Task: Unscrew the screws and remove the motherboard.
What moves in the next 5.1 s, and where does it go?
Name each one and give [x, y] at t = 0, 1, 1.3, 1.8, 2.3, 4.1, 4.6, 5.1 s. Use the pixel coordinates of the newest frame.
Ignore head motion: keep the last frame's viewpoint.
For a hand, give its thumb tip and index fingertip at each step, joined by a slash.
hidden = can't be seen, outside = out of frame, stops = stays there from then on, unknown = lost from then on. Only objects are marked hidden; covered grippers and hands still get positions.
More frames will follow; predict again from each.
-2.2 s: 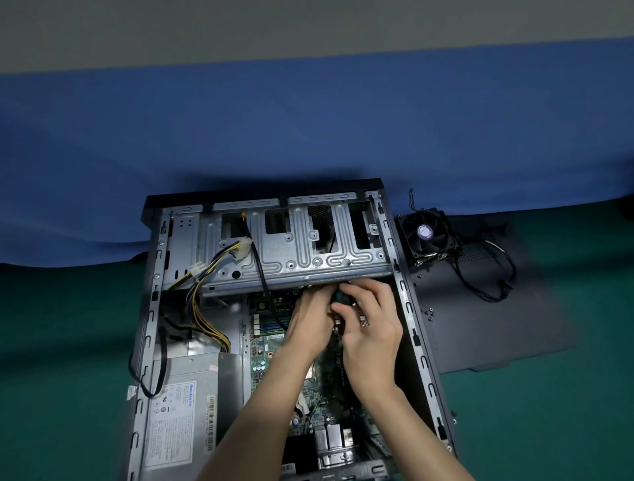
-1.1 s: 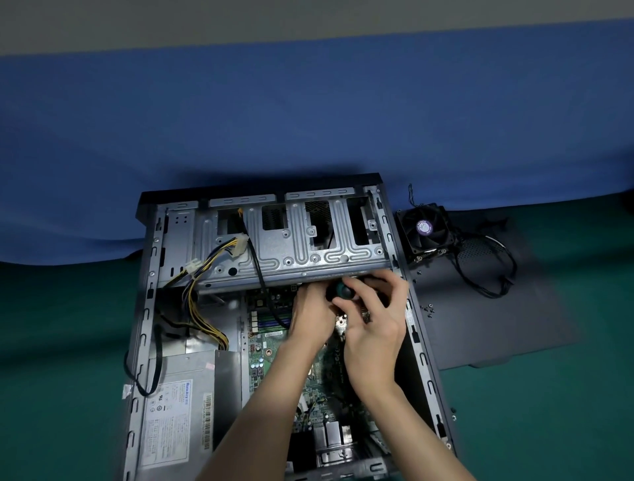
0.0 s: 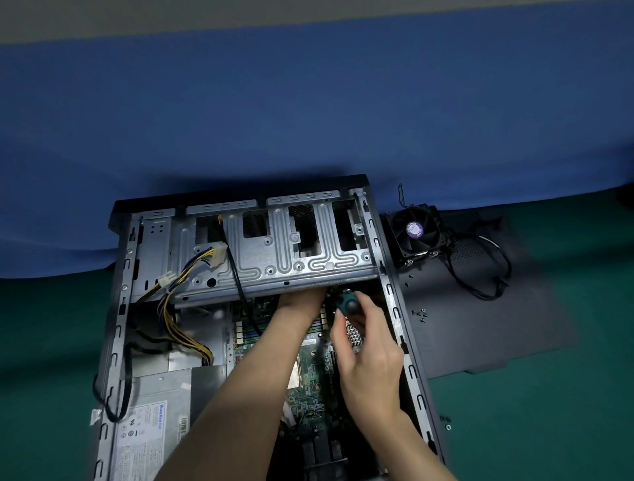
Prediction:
teal-handled screwdriver: [349, 304] [367, 299] [413, 295] [419, 340] [452, 332] [267, 355] [262, 359] [239, 336]
small silver screw: hidden hidden hidden [374, 306] [425, 340] hidden hidden hidden
left hand: [328, 268]/[324, 259] [342, 288]/[337, 271] [339, 313]/[335, 312] [349, 302]/[358, 305] [314, 321]/[318, 296] unknown
right hand: [338, 315]/[353, 293] [356, 302]/[370, 288] [401, 269]/[414, 273] [372, 312]/[370, 318] [436, 324]/[438, 326] [246, 355]/[248, 367] [240, 360]/[244, 361] [222, 343]/[235, 352]

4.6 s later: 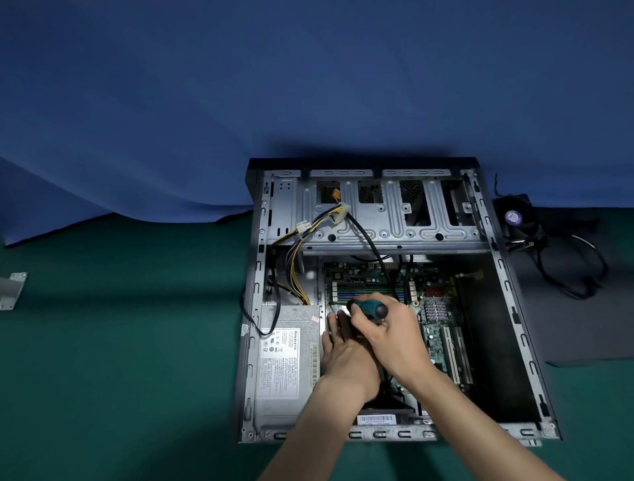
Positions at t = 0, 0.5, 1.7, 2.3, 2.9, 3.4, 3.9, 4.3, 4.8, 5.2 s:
teal-handled screwdriver: [371, 310] [354, 286] [333, 275] [334, 278] [333, 278] [331, 272] [334, 275] [331, 276] [341, 280] [340, 273]
right hand: [351, 308]/[352, 311] [336, 291]/[352, 299] [322, 296]/[322, 275] [325, 290]/[319, 275] [325, 289]/[321, 270] [324, 296]/[325, 273] [324, 296]/[327, 274] [326, 300]/[326, 277] [334, 293]/[327, 283] [324, 299]/[324, 274]

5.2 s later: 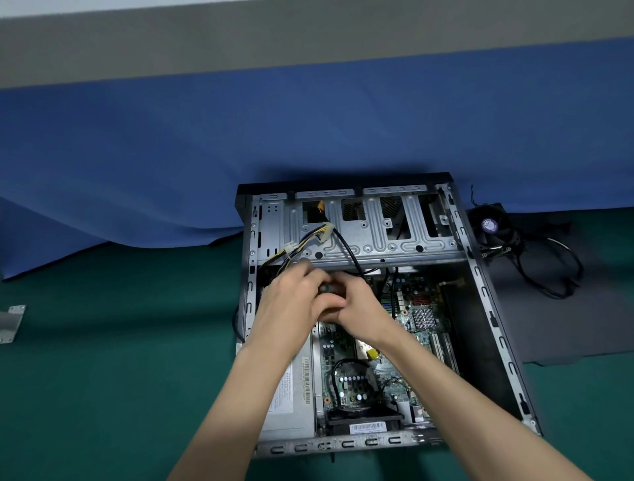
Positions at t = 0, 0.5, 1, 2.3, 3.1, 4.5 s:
teal-handled screwdriver: [327, 289] [324, 292] [319, 289] [301, 291] hidden hidden
small silver screw: hidden hidden hidden hidden [341, 321] [471, 275]
left hand: [341, 293]/[329, 281] [326, 290]/[336, 274] [342, 293]/[325, 278] [312, 295]/[290, 297] [322, 288]/[302, 293] [382, 334]/[370, 317]
right hand: [314, 314]/[313, 291] [318, 301]/[310, 288] [319, 310]/[313, 293] [333, 317]/[322, 293] [340, 326]/[345, 320] [472, 278]/[473, 278]

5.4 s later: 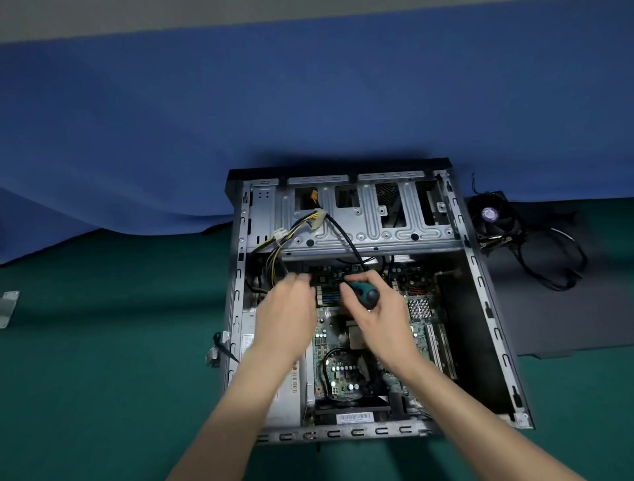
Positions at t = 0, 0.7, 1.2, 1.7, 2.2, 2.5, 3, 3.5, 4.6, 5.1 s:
teal-handled screwdriver: [364, 294] [338, 289] [337, 288] [335, 284] [334, 286] [328, 274] [323, 269] [321, 269] [304, 279] [306, 282]
black cable with orange connector: [349, 241] [349, 241] [349, 241] [349, 241] [349, 241] [349, 241] [349, 241] [334, 237] [452, 295] [452, 295]
left hand: [309, 285]/[308, 282] [304, 280]/[313, 275] [305, 278]/[315, 272] [309, 277]/[314, 272] [308, 277]/[314, 273] [304, 279]/[321, 274] [319, 264]/[318, 269] [315, 268]/[316, 268] [309, 268]/[308, 269] [309, 268]/[311, 269]
right hand: [341, 286]/[344, 281] [324, 283]/[329, 276] [322, 284]/[327, 280] [323, 279]/[329, 287] [320, 280]/[327, 286] [312, 270]/[327, 289] [310, 268]/[326, 286] [310, 267]/[329, 268] [315, 279]/[302, 264] [307, 284]/[303, 268]

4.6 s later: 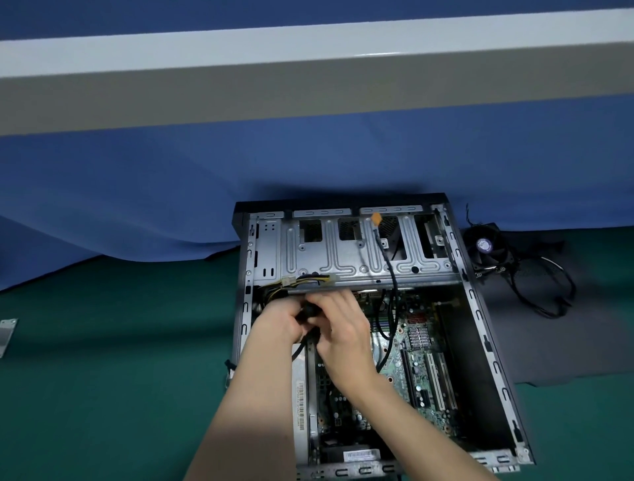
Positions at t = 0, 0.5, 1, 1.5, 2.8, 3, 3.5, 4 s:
right hand: [321, 313]/[308, 298] [312, 316]/[309, 302] [326, 318]/[314, 299] [331, 319]/[317, 296] [331, 317]/[311, 296] [315, 316]/[313, 299] [332, 321]/[311, 299] [326, 334]/[307, 304]

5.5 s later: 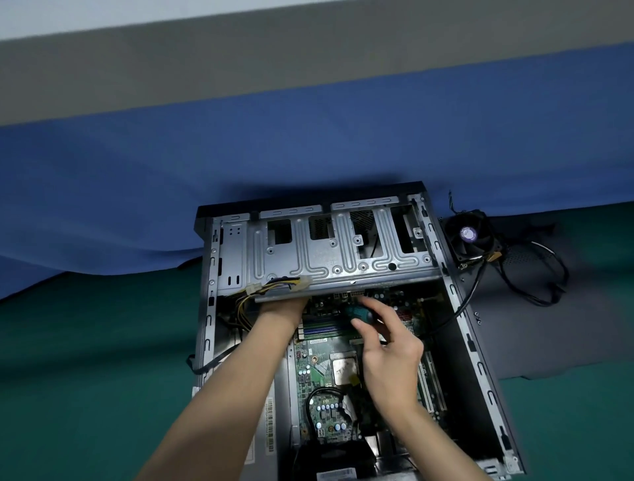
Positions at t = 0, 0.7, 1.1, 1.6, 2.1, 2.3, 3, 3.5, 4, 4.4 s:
teal-handled screwdriver: [361, 315] [403, 324] [482, 322] [516, 339] [504, 336] [489, 320] [491, 316] stops
black cable with orange connector: [458, 310] [458, 310] [458, 310] [458, 310] [458, 310] [458, 310] [458, 310] [436, 329] [456, 287] [456, 287]
small silver screw: hidden [368, 299] [450, 276] [488, 326] hidden hidden hidden hidden hidden hidden
left hand: [320, 292]/[304, 292] [368, 305]/[373, 303] [440, 278]/[443, 282] [359, 301]/[359, 283] [352, 295]/[352, 283] [353, 295]/[354, 282] [315, 363]/[326, 359] [302, 345]/[308, 308] [299, 337]/[303, 314] [303, 332]/[306, 314]
right hand: [357, 322]/[359, 301] [369, 298]/[370, 311] [443, 281]/[438, 290] [496, 323]/[497, 324] [512, 300]/[516, 316] [500, 299]/[514, 308] [505, 281]/[500, 295] [349, 345]/[337, 329] [385, 332]/[379, 300] [376, 330]/[373, 313]

